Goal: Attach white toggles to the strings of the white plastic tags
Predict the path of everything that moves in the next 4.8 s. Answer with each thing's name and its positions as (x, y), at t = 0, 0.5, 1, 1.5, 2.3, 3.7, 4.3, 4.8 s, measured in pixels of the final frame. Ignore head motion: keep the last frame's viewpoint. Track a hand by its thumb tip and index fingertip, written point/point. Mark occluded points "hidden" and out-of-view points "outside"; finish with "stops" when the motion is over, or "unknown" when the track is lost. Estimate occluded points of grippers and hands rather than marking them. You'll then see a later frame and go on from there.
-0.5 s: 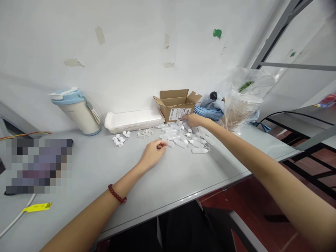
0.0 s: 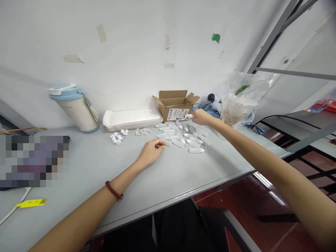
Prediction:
bunch of white plastic tags: (189, 116) (181, 120) (181, 120) (185, 114) (175, 117) (161, 128) (162, 132) (160, 133)
white plastic tag: hidden hidden hidden hidden (160, 135) (146, 128) (150, 135) hidden
left hand: (163, 146)/(166, 146) (163, 146)/(167, 146) (163, 147)/(167, 147) (164, 146)/(167, 147) (162, 142)/(165, 136) (143, 130)/(144, 130) (155, 141)/(156, 138) (154, 135)/(155, 137)
right hand: (193, 119)/(189, 117) (189, 124)/(182, 126) (186, 124)/(177, 124) (188, 123)/(184, 119) (174, 126)/(178, 127) (157, 131)/(159, 131) (157, 133)/(159, 134) (156, 133)/(155, 134)

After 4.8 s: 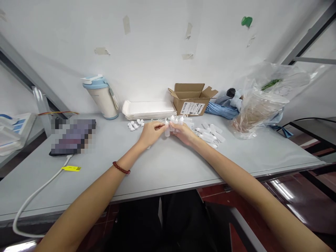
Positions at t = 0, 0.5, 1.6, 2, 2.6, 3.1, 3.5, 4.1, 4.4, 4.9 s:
bunch of white plastic tags: (174, 125) (167, 131) (168, 134) (170, 129) (171, 129) (171, 130) stops
right hand: (169, 124)/(168, 126) (162, 139)/(164, 131) (161, 143)/(162, 128) (166, 136)/(166, 128) (169, 134)/(169, 129) (169, 134)/(168, 128) (170, 135)/(168, 129) (167, 138)/(167, 133) stops

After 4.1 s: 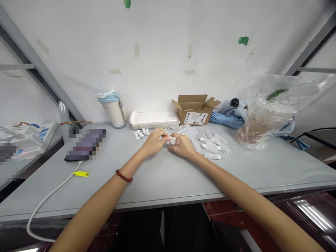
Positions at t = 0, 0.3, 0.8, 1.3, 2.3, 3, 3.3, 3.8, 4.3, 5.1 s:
left hand: (170, 138)/(168, 141) (172, 137)/(168, 140) (168, 138)/(168, 138) (165, 137)/(165, 140) (163, 136)/(163, 137) (163, 134)/(162, 137) (171, 142)/(171, 141) (169, 140)/(169, 142) (163, 133)/(162, 135) (165, 140)/(164, 142)

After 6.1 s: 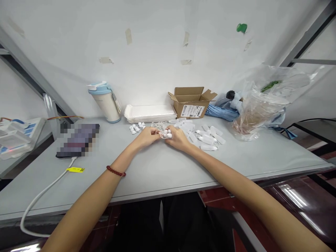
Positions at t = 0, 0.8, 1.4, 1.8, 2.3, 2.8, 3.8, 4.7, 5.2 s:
left hand: (163, 135)/(162, 138) (162, 134)/(158, 139) (158, 129)/(157, 127) (166, 136)/(163, 135) (164, 136)/(162, 136) (164, 134)/(157, 139) (164, 136)/(163, 136) stops

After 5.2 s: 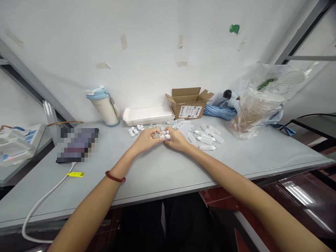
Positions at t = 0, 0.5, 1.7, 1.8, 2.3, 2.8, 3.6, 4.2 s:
left hand: (164, 139)/(161, 137) (162, 136)/(159, 142) (167, 138)/(165, 137) (166, 138)/(165, 138) (168, 137)/(164, 140) (166, 134)/(162, 144) stops

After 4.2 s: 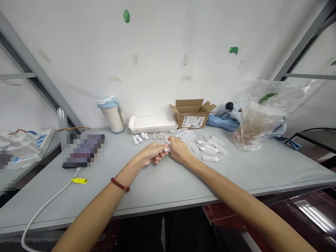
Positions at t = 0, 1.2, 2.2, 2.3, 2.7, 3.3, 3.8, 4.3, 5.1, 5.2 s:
bunch of white plastic tags: (168, 147) (168, 147) (170, 147) (169, 148) (169, 150) (170, 147) (170, 145) (170, 142) (174, 139) (174, 140)
small white toggles: hidden (162, 146) (164, 147) (166, 147) (159, 146) (155, 142) (150, 139) (153, 144) (156, 148) hidden
left hand: (171, 145)/(164, 153) (169, 146)/(172, 146) (167, 148)/(164, 150) (167, 149)/(163, 154) (169, 147)/(165, 154) (171, 145)/(164, 151) (155, 133)/(156, 135) (161, 134)/(159, 139) (165, 142)/(165, 144) (168, 143)/(168, 147)

